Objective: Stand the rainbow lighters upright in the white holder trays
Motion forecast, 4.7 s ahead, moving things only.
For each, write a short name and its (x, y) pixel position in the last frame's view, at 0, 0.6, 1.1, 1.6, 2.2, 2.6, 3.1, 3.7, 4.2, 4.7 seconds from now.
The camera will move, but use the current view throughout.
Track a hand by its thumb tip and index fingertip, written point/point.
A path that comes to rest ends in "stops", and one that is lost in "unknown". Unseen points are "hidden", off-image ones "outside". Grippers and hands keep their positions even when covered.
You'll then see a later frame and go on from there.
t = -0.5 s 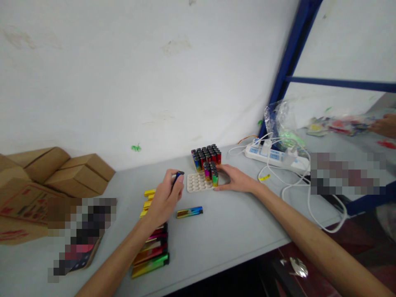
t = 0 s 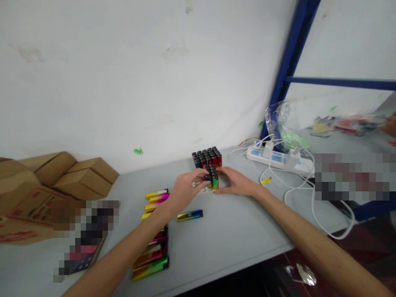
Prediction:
blue and gold lighter: (190, 215) (190, 215) (193, 217) (178, 185) (171, 195) (176, 190) (206, 181) (209, 181) stops
left hand: (210, 181)/(209, 175) (209, 182)/(208, 174) (192, 222)/(197, 216) (184, 186)/(184, 183) (179, 191)/(170, 205) (183, 188)/(184, 191) (207, 185)/(206, 179) (211, 184)/(211, 179) (166, 234)/(164, 205) (173, 233)/(169, 206)

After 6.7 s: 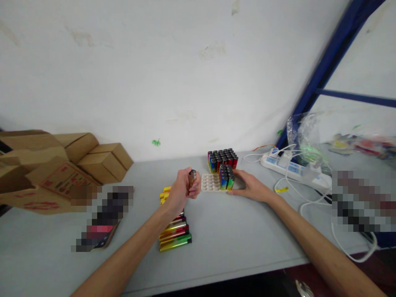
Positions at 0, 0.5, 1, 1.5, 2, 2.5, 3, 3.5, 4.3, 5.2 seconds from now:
silver and gold lighter: (192, 178) (191, 181) (198, 175) (216, 172) (217, 177) stops
magenta and gold lighter: (168, 190) (168, 190) (168, 190) (168, 190) (168, 190) (168, 190) (178, 185) (177, 170) (182, 179) (209, 173)
left hand: (195, 168)/(192, 186) (195, 172)/(192, 187) (202, 165)/(207, 169) (218, 171)/(214, 170) (222, 172)/(217, 173) (220, 178)/(218, 175) (180, 186)/(179, 184) (180, 170)/(177, 166) (187, 171)/(184, 183) (213, 169)/(214, 170)

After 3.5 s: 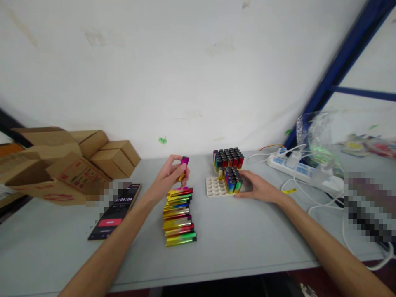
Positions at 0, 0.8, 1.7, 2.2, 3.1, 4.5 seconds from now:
magenta and gold lighter: (184, 167) (189, 176) (213, 172) (223, 176) stops
red and gold lighter: (180, 191) hidden hidden hidden hidden (184, 162)
left hand: (186, 167)/(183, 163) (193, 168)/(189, 181) (219, 167)/(219, 168) (228, 171)/(218, 168) (228, 175)/(219, 169) (190, 160)/(187, 157)

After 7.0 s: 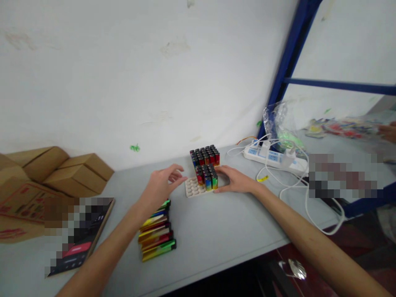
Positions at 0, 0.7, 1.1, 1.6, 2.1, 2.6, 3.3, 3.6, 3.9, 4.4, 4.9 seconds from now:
magenta and gold lighter: hidden (158, 180) (167, 174) (159, 186) (163, 180) (198, 178) (199, 180) stops
green and gold lighter: (162, 206) (162, 206) (162, 206) (162, 206) (162, 206) (162, 206) (162, 206) (162, 206) (162, 206) (156, 193) (158, 182)
left hand: (188, 177)/(184, 173) (165, 182)/(163, 180) (174, 171)/(173, 174) (166, 182)/(158, 196) (170, 176)/(170, 181) (200, 177)/(199, 174) (201, 180)/(201, 176) (203, 183)/(202, 173) (174, 192)/(175, 189) (164, 194)/(165, 191) (170, 175)/(171, 191)

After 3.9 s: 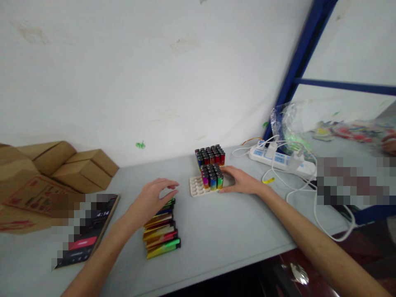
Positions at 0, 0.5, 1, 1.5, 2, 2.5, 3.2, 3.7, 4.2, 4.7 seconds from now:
green and gold lighter: (168, 202) (162, 191) (165, 180) (170, 188) (174, 187) (200, 187) (208, 185) stops
magenta and gold lighter: hidden (156, 203) (156, 203) (156, 203) (156, 203) (156, 203) (156, 203) (161, 201) (165, 200) (177, 170)
left hand: (179, 190)/(180, 187) (170, 192)/(170, 189) (176, 173)/(177, 189) (182, 183)/(174, 195) (185, 182)/(177, 195) (204, 187)/(204, 183) (210, 186)/(209, 179) (184, 183)/(180, 182) (167, 200)/(166, 200) (180, 172)/(180, 171)

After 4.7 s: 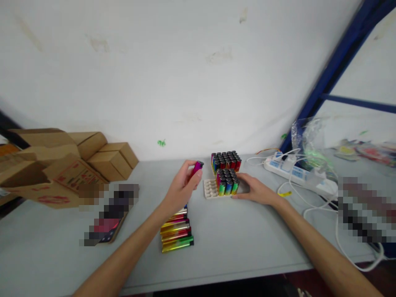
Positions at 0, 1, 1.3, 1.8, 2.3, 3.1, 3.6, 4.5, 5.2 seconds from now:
magenta and gold lighter: (196, 170) (190, 181) (206, 177) (212, 179) (213, 178) (213, 178) (213, 178) (213, 178) hidden
silver and gold lighter: (177, 204) (177, 204) (177, 204) (177, 204) (177, 204) (191, 176) (186, 183) (214, 176) (216, 180)
left hand: (202, 172)/(201, 171) (201, 179)/(195, 187) (209, 176)/(209, 174) (216, 179)/(217, 176) (192, 189)/(191, 184) (201, 173)/(194, 182) (193, 182)/(186, 190) (215, 176)/(212, 173) (215, 182)/(218, 175)

